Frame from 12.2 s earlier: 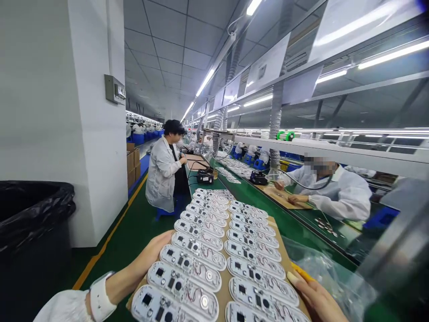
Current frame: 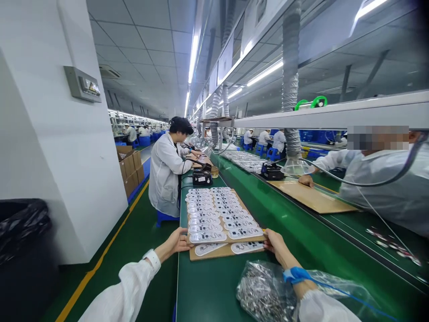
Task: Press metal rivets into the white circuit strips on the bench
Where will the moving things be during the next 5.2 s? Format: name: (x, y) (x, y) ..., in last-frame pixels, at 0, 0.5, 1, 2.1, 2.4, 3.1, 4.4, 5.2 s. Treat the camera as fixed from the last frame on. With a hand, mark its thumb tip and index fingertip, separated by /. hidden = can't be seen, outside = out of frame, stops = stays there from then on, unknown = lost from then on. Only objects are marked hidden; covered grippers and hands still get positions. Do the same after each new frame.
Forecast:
cardboard tray of white circuit strips: (220, 215) (219, 216) (218, 217) (215, 205) (213, 210) (216, 218) (214, 210) (211, 211)
white oval circuit strip: (247, 247) (247, 247) (247, 247) (247, 247) (247, 247) (247, 247) (247, 247) (235, 256)
left hand: (191, 229)/(192, 232) (191, 222)/(191, 224) (191, 221)/(192, 222) (186, 212)/(188, 211) (184, 216)/(186, 216) (189, 223)/(190, 223) (189, 218)/(187, 217) (198, 263)/(216, 250)
right hand: (261, 227)/(261, 231) (257, 224)/(257, 228) (256, 224)/(255, 227) (257, 215)/(256, 217) (257, 220)/(256, 221) (260, 223)/(259, 224) unknown

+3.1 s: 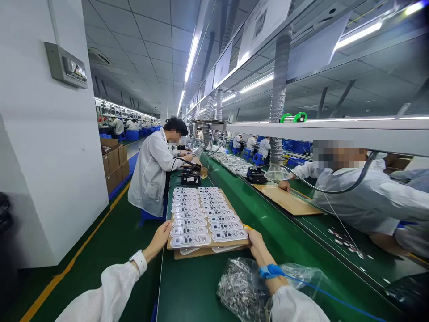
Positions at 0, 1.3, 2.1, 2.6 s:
white oval circuit strip: (191, 250) (191, 250) (201, 248) (183, 262)
white oval circuit strip: (227, 249) (227, 249) (219, 253) (205, 259)
left hand: (176, 221)/(177, 221) (175, 216)/(174, 215) (182, 261)/(201, 248) (150, 279)/(173, 265)

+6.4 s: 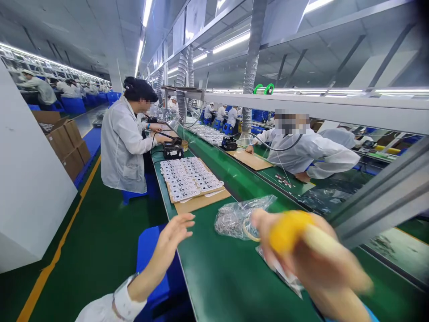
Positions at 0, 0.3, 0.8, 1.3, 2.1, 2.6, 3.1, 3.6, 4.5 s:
cardboard tray of white circuit strips: (189, 178) (191, 178) (190, 179) (191, 178) (190, 178) (190, 178) (192, 178) (196, 178) (198, 176)
white oval circuit strip: hidden (185, 202) (185, 202) (185, 202) (185, 202) (185, 202) (185, 202) (182, 206) (201, 232)
white oval circuit strip: (214, 193) (214, 193) (214, 193) (216, 192) (202, 203) (198, 229) (209, 268) (209, 264) (209, 264)
white oval circuit strip: hidden hidden hidden hidden (210, 197) (206, 219) (219, 258) (229, 261) (229, 261)
left hand: (188, 230)/(189, 219) (171, 203)/(171, 201) (176, 198)/(177, 199) (174, 195)/(176, 197) (173, 196)/(174, 197) (174, 197)/(176, 199) (176, 196)/(177, 198) (179, 196)/(180, 198) (181, 198)/(182, 200)
right hand: (294, 235)/(275, 274) (220, 179)/(220, 182) (219, 184)/(220, 180) (220, 188)/(221, 186) (203, 214)/(207, 204) (200, 242)/(206, 232) (218, 277)/(216, 262) (185, 216)/(188, 205) (213, 245)/(214, 234)

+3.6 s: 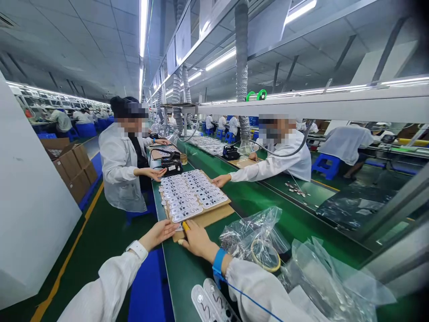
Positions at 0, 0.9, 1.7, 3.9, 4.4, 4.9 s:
white oval circuit strip: (180, 227) (201, 260) (232, 280) hidden hidden hidden
white oval circuit strip: (204, 306) (204, 306) outside hidden hidden hidden
left hand: (174, 217)/(176, 219) (176, 219)/(178, 221) outside/(216, 316) (194, 315)/(200, 292) (190, 281)/(193, 265) (186, 221)/(187, 220)
right hand: (179, 242)/(183, 227) (213, 281)/(214, 264) (254, 303)/(251, 299) unknown

